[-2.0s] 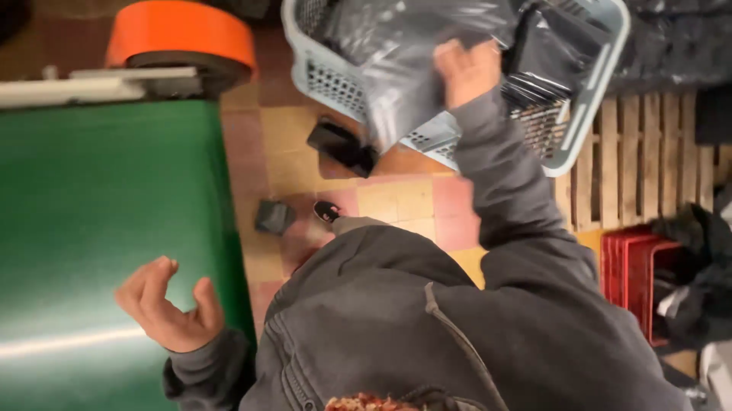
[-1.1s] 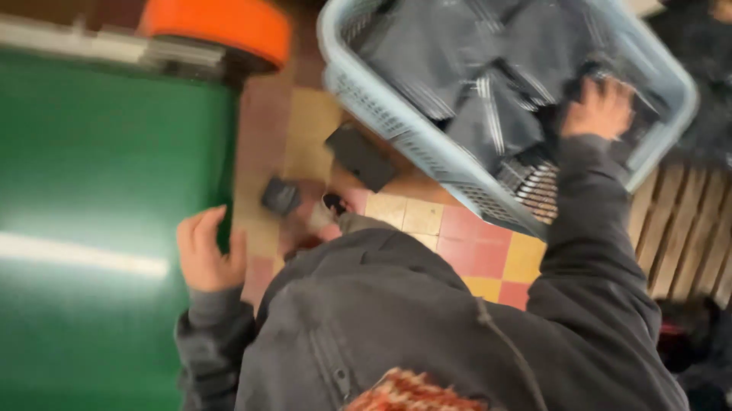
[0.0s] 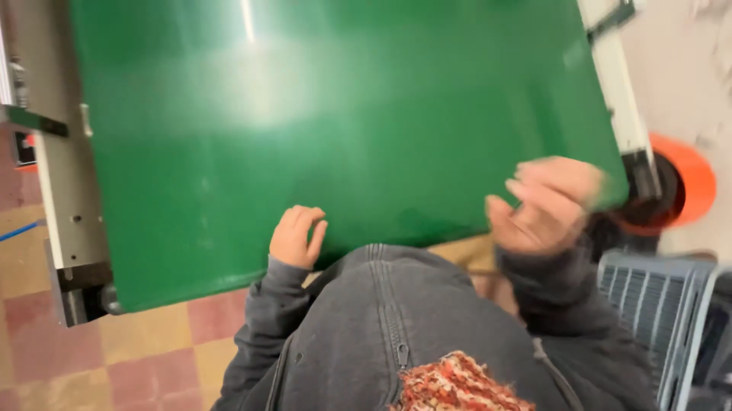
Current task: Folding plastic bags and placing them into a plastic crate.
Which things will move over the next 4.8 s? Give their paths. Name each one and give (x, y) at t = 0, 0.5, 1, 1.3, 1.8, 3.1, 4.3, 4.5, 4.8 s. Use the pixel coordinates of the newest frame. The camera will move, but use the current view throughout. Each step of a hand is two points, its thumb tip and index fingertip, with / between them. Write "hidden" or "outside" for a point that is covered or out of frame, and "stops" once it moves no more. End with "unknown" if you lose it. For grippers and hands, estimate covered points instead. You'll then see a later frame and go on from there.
black plastic bag: hidden outside (437, 14) (450, 21) (428, 97) (439, 110) (478, 103) stops
black plastic bag: hidden outside outside outside outside outside outside (251, 74) (237, 68)
left hand: (324, 223)/(321, 215) (381, 174)/(380, 160) (428, 163)/(427, 123) (396, 144)/(398, 132) (360, 71)/(348, 62) (369, 119)/(359, 111) (381, 134)/(353, 99) (328, 166)/(300, 128) (310, 137)/(301, 130)
right hand: (500, 172)/(527, 161) (507, 112)/(536, 101) (500, 109)/(527, 97) (526, 106)/(520, 100) (503, 53)/(493, 55) (496, 125)/(489, 117) (427, 122)/(428, 101) (362, 118)/(352, 96) (325, 133)/(317, 105)

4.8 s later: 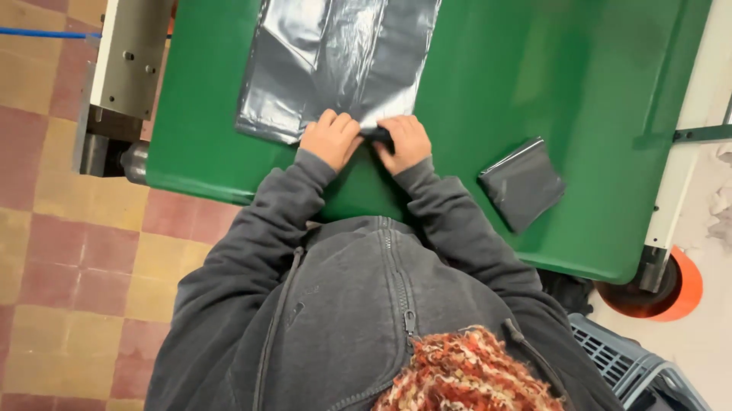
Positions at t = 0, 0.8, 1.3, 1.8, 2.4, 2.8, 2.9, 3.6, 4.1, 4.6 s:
black plastic bag: (523, 185) (523, 185) (523, 185) (523, 185) (523, 185) (523, 185) (523, 185) (524, 183) (577, 283) outside
black plastic bag: (337, 63) (405, 41) (403, 25) (411, 64) (432, 112) (432, 118) (458, 128) (588, 193) (702, 337) outside
left hand: (356, 143)/(351, 132) outside (349, 5)/(372, 35) (334, 100)/(325, 59) (377, 126)/(374, 132) (403, 103)/(389, 81) (420, 115)/(410, 96) (525, 165)/(513, 146) (613, 284)/(641, 268) (526, 254)/(531, 257)
right hand: (376, 150)/(383, 119) (475, 9)/(490, 1) (460, 22)/(469, 8) (429, 130)/(431, 111) (392, 175)/(386, 161) (418, 145)/(412, 144) (433, 157)/(436, 153) (547, 197)/(584, 186) (610, 307)/(629, 298) outside

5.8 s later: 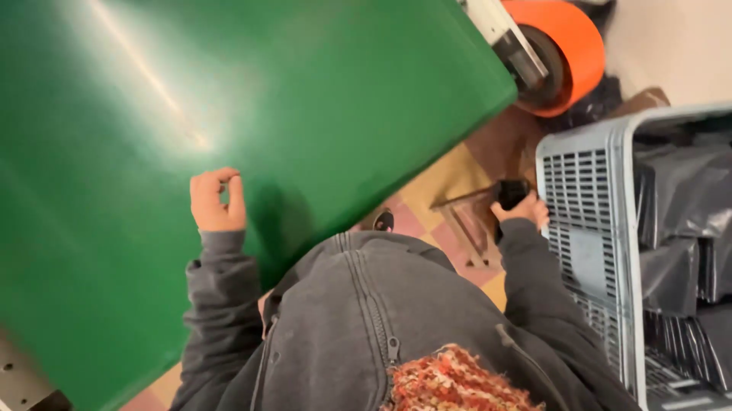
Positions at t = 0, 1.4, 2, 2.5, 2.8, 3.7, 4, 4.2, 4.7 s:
black smartphone: (512, 194) (473, 159) stops
black plastic bag: hidden (238, 22) (294, 50) (274, 79) (279, 85) (298, 59) (296, 72) (306, 76) (313, 93)
left hand: (235, 177)/(234, 176) (296, 164)/(280, 119) (268, 199)/(265, 189) (128, 54)/(119, 52) (136, 47)/(127, 46) (186, 74)/(193, 78) (208, 86)/(177, 69) (260, 79)/(219, 41) (270, 147)/(262, 129)
right hand: (494, 203)/(532, 187) (354, 63)/(387, 43) (399, 104)/(398, 82) outside outside (317, 53)/(302, 45) (326, 69)/(312, 60) (295, 77)/(282, 53) (297, 129)/(282, 85)

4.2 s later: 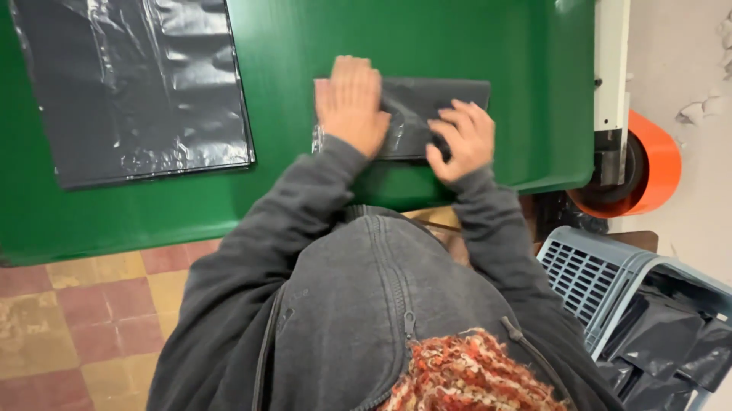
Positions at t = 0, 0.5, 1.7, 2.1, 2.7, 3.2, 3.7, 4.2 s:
black plastic bag: (406, 118) (402, 133) (446, 103) stops
black plastic bag: (137, 86) (137, 86) outside (35, 8) outside outside outside (156, 21)
left hand: (384, 116)/(370, 67) (356, 177)/(358, 158) (226, 178)/(185, 130) (187, 151)/(179, 144) outside outside outside (136, 94)/(130, 88)
right hand: (429, 139)/(432, 114) (392, 175)/(402, 131) (260, 135)/(249, 99) (214, 149)/(198, 125) outside outside outside (196, 99)/(164, 59)

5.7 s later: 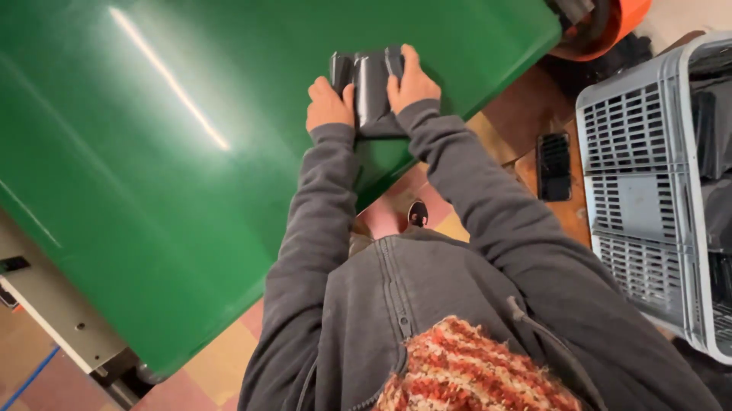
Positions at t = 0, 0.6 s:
black plastic bag: (373, 97) (404, 177)
black plastic bag: (371, 89) (441, 161)
left hand: (351, 86)/(327, 88) (420, 175)/(418, 155)
right hand: (392, 80)/(410, 45) (471, 150)/(468, 126)

